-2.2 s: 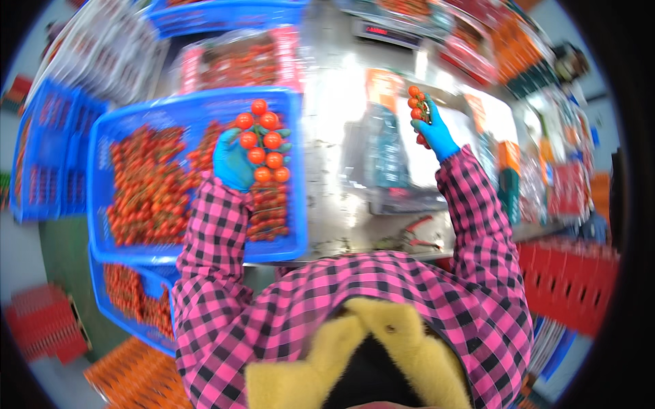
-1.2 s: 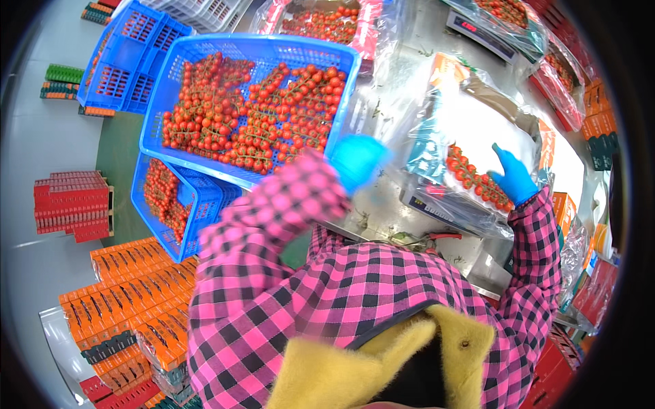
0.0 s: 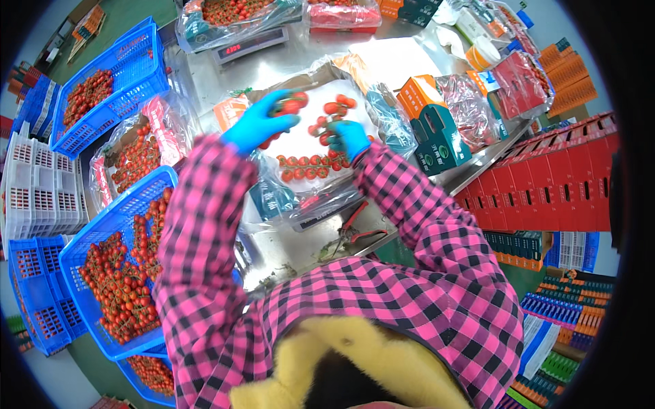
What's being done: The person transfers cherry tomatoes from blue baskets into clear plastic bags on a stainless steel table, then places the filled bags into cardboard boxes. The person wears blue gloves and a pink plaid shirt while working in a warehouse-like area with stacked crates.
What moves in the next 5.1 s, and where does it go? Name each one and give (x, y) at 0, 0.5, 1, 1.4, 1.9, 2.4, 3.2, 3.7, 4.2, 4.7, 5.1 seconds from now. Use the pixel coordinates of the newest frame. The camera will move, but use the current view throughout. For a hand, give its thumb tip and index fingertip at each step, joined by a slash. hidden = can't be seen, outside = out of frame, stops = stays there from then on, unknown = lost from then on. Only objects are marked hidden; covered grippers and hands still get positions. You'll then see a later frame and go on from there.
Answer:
cherry tomato truss: (285, 110) (295, 154) (295, 154) (295, 154) (295, 154) (295, 154) (295, 154) (295, 154) (295, 154) (295, 154) hidden
cherry tomato truss: (332, 118) (344, 140) (343, 137) (343, 137) (343, 137) (343, 137) (343, 137) (343, 137) (343, 137) (343, 137) hidden
cherry tomato truss: hidden hidden (140, 236) (154, 200) (323, 120) (327, 116) (327, 116) (327, 116) (327, 116) (327, 116) hidden
cherry tomato truss: hidden hidden (130, 239) (136, 236) (134, 194) (291, 131) hidden hidden hidden (292, 133) hidden
cherry tomato truss: hidden hidden hidden hidden hidden hidden (154, 276) (151, 269) (140, 249) (291, 99) (270, 107)
cherry tomato truss: hidden hidden hidden hidden hidden hidden (179, 242) (175, 238) (233, 136) (318, 90) (313, 92)
left hand: (285, 124)/(285, 101) (304, 196)/(306, 173) (131, 240)/(134, 231) (135, 240)/(137, 234) (130, 196)/(135, 193) (285, 133)/(273, 126) (149, 286)/(149, 286) (149, 264)/(146, 264) (124, 250)/(142, 230) (291, 107)/(290, 82) (254, 224)/(251, 213)
right hand: (323, 127)/(318, 129) (347, 131)/(331, 113) (153, 228)/(144, 230) (157, 203)/(154, 197) (335, 122)/(311, 104) (365, 104)/(353, 93) (225, 141)/(213, 132) (187, 234)/(183, 223) (246, 132)/(239, 140) (327, 97)/(318, 83) (278, 97)/(259, 90)

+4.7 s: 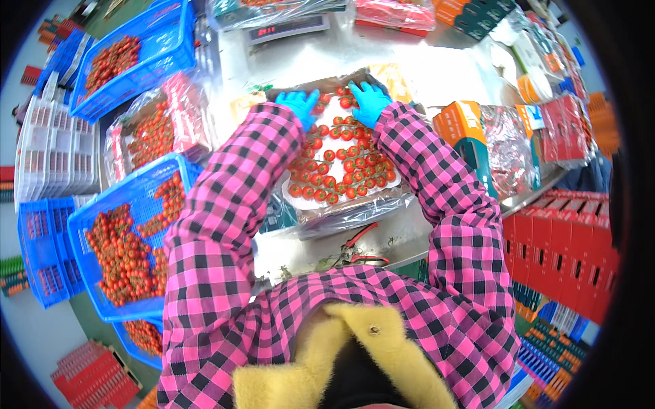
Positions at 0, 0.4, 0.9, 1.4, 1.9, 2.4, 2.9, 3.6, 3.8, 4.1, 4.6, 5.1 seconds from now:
cherry tomato truss: (315, 105) (289, 113) (289, 113) (289, 113) (289, 113) hidden hidden hidden hidden hidden hidden hidden
cherry tomato truss: (348, 98) (341, 101) (329, 106) (314, 112) hidden hidden hidden hidden hidden hidden hidden hidden
cherry tomato truss: hidden (134, 235) (128, 229) (118, 238) (354, 114) hidden hidden hidden hidden hidden hidden hidden
cherry tomato truss: hidden (173, 207) (173, 207) (165, 211) (392, 116) (397, 86) hidden hidden hidden hidden hidden hidden
cherry tomato truss: hidden hidden hidden hidden hidden (153, 264) (156, 256) (253, 209) (323, 167) hidden hidden hidden
cherry tomato truss: hidden hidden hidden hidden hidden (186, 262) (189, 263) (299, 158) (373, 154) (387, 152) hidden hidden
left hand: (314, 113)/(318, 86) (250, 230)/(250, 219) (159, 221)/(147, 204) (134, 222)/(130, 204) (364, 123)/(355, 92) (322, 183)/(321, 169) (169, 253)/(172, 235) (273, 189)/(280, 164) (364, 191)/(366, 150) (362, 170)/(370, 157) (144, 233)/(122, 221) (107, 248)/(109, 236)
right hand: (357, 107)/(351, 89) (297, 106)/(279, 94) (157, 225)/(153, 216) (156, 229)/(152, 207) (379, 114)/(383, 95) (398, 82)/(401, 64) (199, 251)/(196, 244) (300, 172)/(316, 137) (374, 163)/(391, 141) (398, 141)/(406, 126) (287, 153)/(280, 131) (171, 188)/(175, 170)

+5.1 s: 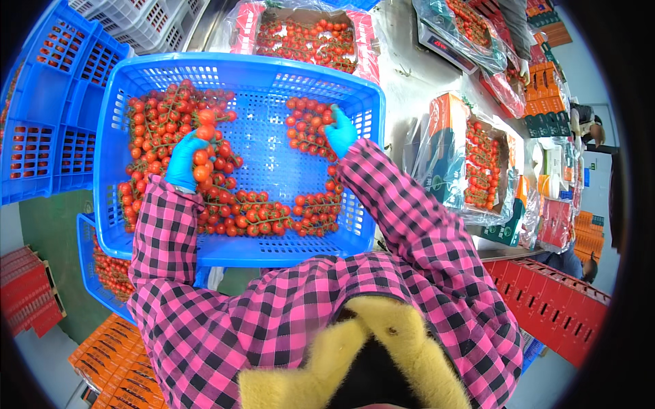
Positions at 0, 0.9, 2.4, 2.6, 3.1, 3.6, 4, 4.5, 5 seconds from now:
cherry tomato truss: (204, 148) (445, 169) hidden hidden hidden hidden hidden hidden hidden
cherry tomato truss: (315, 141) (479, 193) hidden hidden hidden hidden hidden hidden hidden
cherry tomato truss: hidden hidden (312, 164) (279, 154) (358, 143) (444, 169) hidden hidden hidden
cherry tomato truss: (310, 123) hidden (308, 126) (306, 126) (456, 159) (445, 177) hidden hidden hidden
cherry tomato truss: hidden hidden hidden hidden hidden hidden (323, 219) (271, 216) (299, 183)
cherry tomato truss: hidden hidden hidden hidden hidden hidden (358, 215) (312, 212) (395, 170)
left hand: (205, 141)/(210, 127) (451, 159)/(449, 155) (304, 161)/(301, 154) (276, 146)/(282, 148) (364, 121)/(374, 128) (443, 180)/(452, 160) (475, 211)/(476, 193) (249, 205)/(258, 191) (277, 169)/(286, 164)
right hand: (328, 121)/(332, 107) (477, 195)/(480, 180) (334, 132)/(327, 126) (315, 114)/(303, 110) (465, 166)/(461, 159) (460, 194)/(458, 173) (469, 199)/(473, 177) (328, 206)/(317, 193) (397, 187)/(392, 159)

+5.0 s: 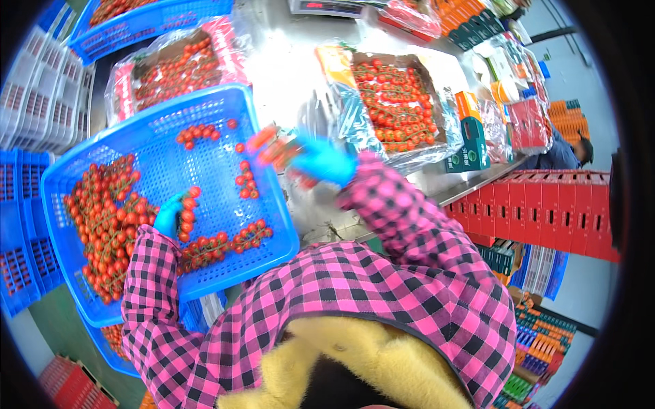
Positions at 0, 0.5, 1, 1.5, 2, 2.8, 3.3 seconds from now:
cherry tomato truss: (188, 214) (423, 80) hidden hidden hidden hidden hidden
cherry tomato truss: (278, 153) (398, 110) hidden hidden hidden hidden hidden
cherry tomato truss: (203, 253) (203, 253) (203, 253) (205, 258) (181, 240) (389, 64) (391, 62)
cherry tomato truss: hidden hidden (256, 220) (201, 231) (226, 223) (413, 100) (418, 86)
left hand: (186, 202)/(197, 191) (385, 81)/(383, 74) (403, 126)/(402, 109) (198, 261)/(199, 254) (178, 233)/(192, 231) (378, 78)/(378, 57) (404, 81)/(396, 60)
right hand: (299, 168)/(280, 140) (408, 126)/(396, 102) (413, 124)/(401, 103) (223, 230)/(202, 214) (242, 236)/(225, 223) (411, 99)/(409, 94) (414, 102)/(409, 81)

